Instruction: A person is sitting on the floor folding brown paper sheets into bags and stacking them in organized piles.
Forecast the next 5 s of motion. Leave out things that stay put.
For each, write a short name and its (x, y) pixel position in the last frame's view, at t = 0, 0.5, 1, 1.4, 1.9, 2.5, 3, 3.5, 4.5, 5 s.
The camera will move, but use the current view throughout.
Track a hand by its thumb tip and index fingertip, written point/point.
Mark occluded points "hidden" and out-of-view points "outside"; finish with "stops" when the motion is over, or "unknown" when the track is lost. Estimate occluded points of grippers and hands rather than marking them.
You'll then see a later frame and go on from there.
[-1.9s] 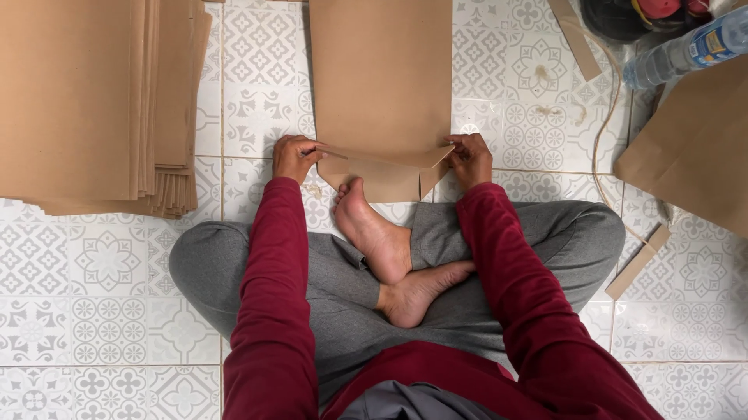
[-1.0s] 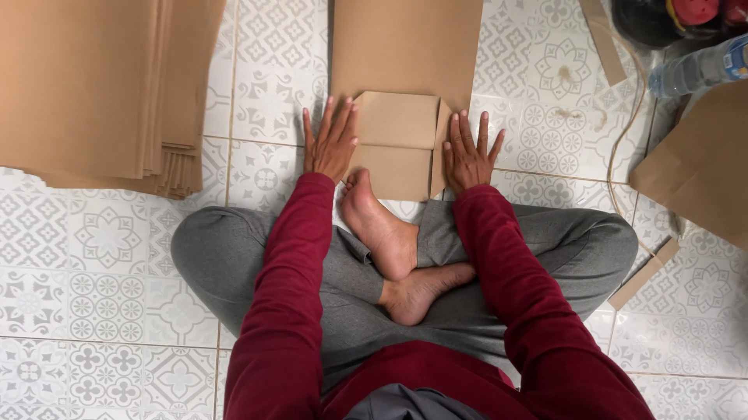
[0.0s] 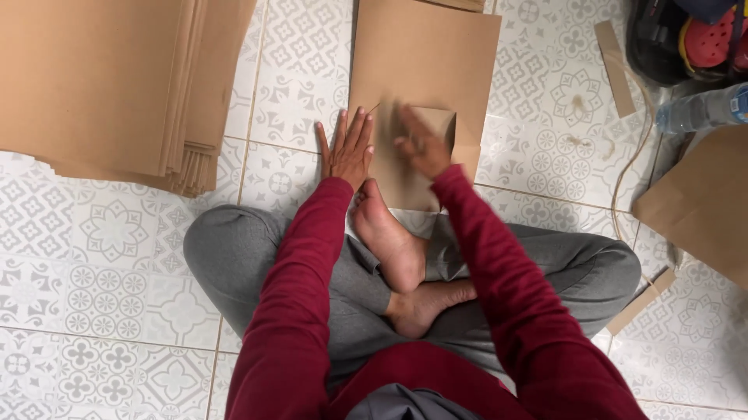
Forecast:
brown paper bag: (421, 99) (415, 97) (415, 103) (418, 99) (424, 96) (426, 90) (417, 94) (417, 85) (445, 193) (440, 101)
left hand: (370, 146)/(369, 116) (360, 136)/(368, 129) (357, 178)/(369, 156) (361, 194)/(359, 169) (372, 193)/(385, 157) (368, 167)/(376, 152) (359, 170)/(377, 153) (368, 169)/(377, 145) (508, 214)/(510, 209) (377, 120)/(252, 67)
right hand: (396, 140)/(401, 108) (456, 148)/(455, 137) (447, 171)/(453, 150) (362, 164)/(358, 134) (452, 215)/(459, 170) (457, 168)/(464, 145) (430, 169)/(434, 142) (370, 182)/(377, 138) (514, 199)/(519, 196) (514, 175)/(518, 180)

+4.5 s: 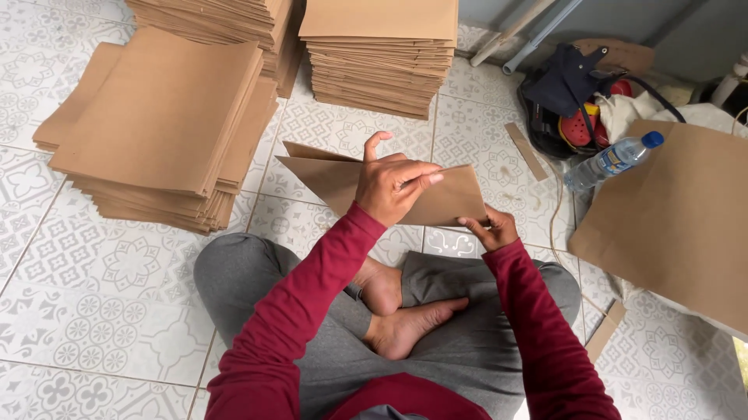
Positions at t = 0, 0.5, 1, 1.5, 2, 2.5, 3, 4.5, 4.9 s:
brown paper bag: (403, 192) (398, 151) outside outside outside outside outside stops
brown paper bag: (158, 111) (158, 111) (158, 111) (158, 111) (158, 111) (158, 111) (158, 111) (366, 77) (381, 87)
left hand: (437, 176)/(438, 173) (355, 142)/(286, 99) outside (332, 36)/(316, 11) (328, 51)/(321, 4) (328, 46)/outside (233, 44)/outside (415, 135)/(394, 90) (414, 181)/(407, 160)
right hand: (460, 220)/(463, 217) (456, 201)/(461, 207) outside (422, 23)/(437, 16) (439, 68)/outside (442, 68)/(435, 3) (453, 13)/outside (415, 149)/(406, 145) (424, 163)/(414, 131)

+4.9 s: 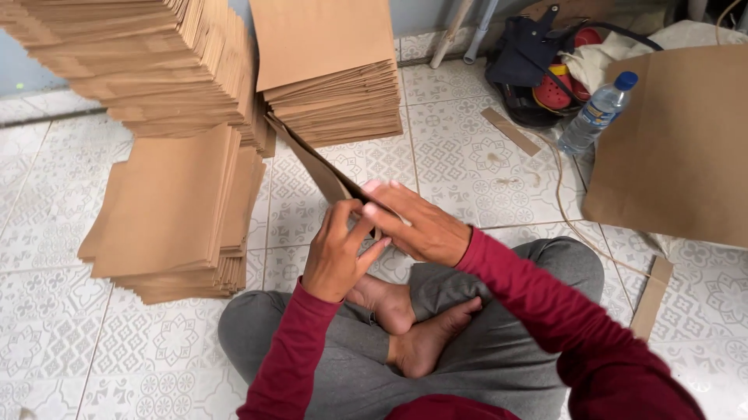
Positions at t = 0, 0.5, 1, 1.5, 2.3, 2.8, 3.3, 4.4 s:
brown paper bag: (321, 173) (387, 165) (390, 158) (376, 155) (375, 152) (384, 149) (381, 143) (403, 140)
left hand: (387, 240)/(375, 222) (376, 234)/(359, 238) (381, 209)/(390, 195) (392, 225)/(387, 202) (393, 217)/(388, 214) (384, 212)/(379, 216) (397, 222)/(398, 217) (385, 211)/(389, 203)
right hand: (384, 229)/(363, 206) (404, 237)/(408, 229) (416, 212)/(391, 184) (404, 222)/(403, 204) (406, 216)/(407, 211) (412, 207)/(416, 205) (400, 196)/(397, 194) (390, 211)/(401, 204)

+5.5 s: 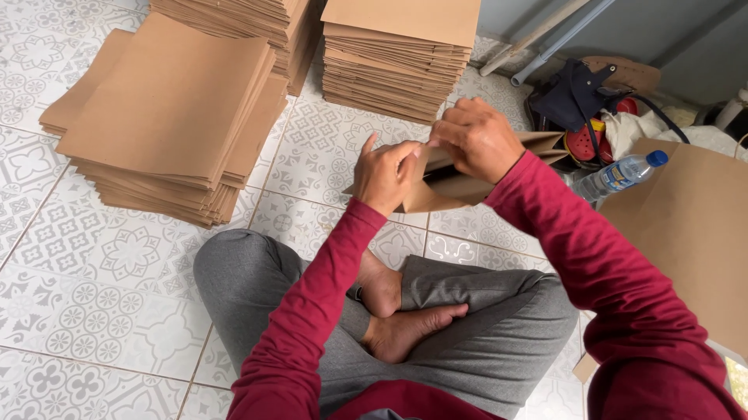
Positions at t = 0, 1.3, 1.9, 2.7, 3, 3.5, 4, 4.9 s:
brown paper bag: (456, 177) (452, 124) (438, 122) (423, 121) (423, 122) (425, 127) (436, 121) (432, 180)
left hand: (415, 154)/(420, 150) (432, 179)/(431, 172) (426, 193)/(427, 155) (418, 179)/(416, 174) (416, 178)/(411, 177) (407, 191)/(415, 184) (424, 188)/(425, 180) (396, 154)/(401, 144)
right hand: (430, 137)/(440, 140) (477, 175)/(442, 162) (456, 171)/(451, 157) (437, 182)/(435, 173) (441, 178)/(446, 179) (461, 174)/(445, 171) (436, 181)/(444, 173) (414, 142)/(409, 139)

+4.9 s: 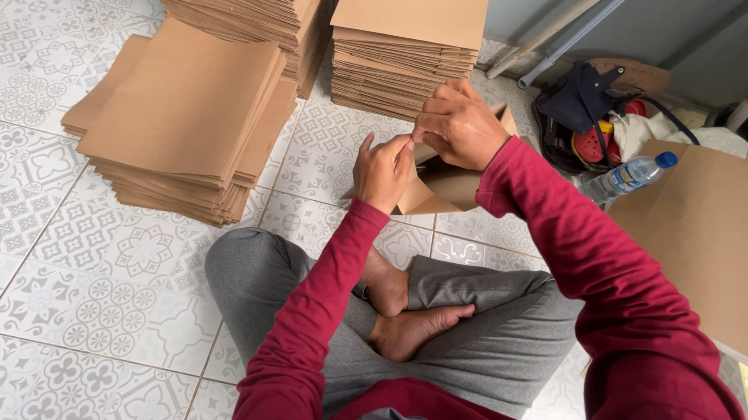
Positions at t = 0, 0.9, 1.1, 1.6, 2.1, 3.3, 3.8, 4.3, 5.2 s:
brown paper bag: (442, 175) (396, 167) (389, 174) (394, 173) (401, 178) (398, 170) (397, 174) (395, 177) (397, 189)
left hand: (406, 149)/(411, 138) (341, 209)/(354, 196) (334, 217)/(346, 198) (335, 215)/(348, 208) (344, 214)/(350, 212) (362, 207)/(359, 185) (358, 208)/(357, 183) (350, 216)/(360, 208) (348, 251)/(359, 228)
right hand: (424, 137)/(420, 134) (441, 218)/(443, 199) (434, 224)/(433, 206) (438, 219)/(438, 215) (437, 225)/(436, 219) (396, 214)/(398, 191) (433, 205)/(435, 176) (436, 215)/(428, 213) (416, 257)/(419, 225)

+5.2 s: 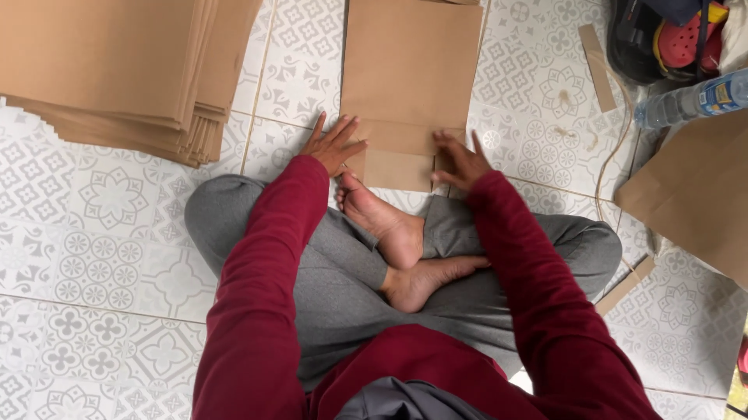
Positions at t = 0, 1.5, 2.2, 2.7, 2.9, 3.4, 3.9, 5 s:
brown paper bag: (408, 91) (410, 69) (426, 79) (455, 127) (431, 161) (455, 162) (477, 161) outside
left hand: (351, 170)/(363, 141) (359, 140)/(370, 119) (382, 142)/(377, 135) (472, 149)/(469, 128) (507, 171)/(498, 163) (497, 162)/(493, 165) (351, 52)/(338, 54) outside
right hand: (430, 178)/(434, 139) (383, 149)/(383, 116) (436, 168)/(445, 131) (533, 134)/(529, 137) (532, 150)/(530, 153) (541, 159)/(536, 158) (616, 172)/(644, 146) (587, 88)/(635, 17)

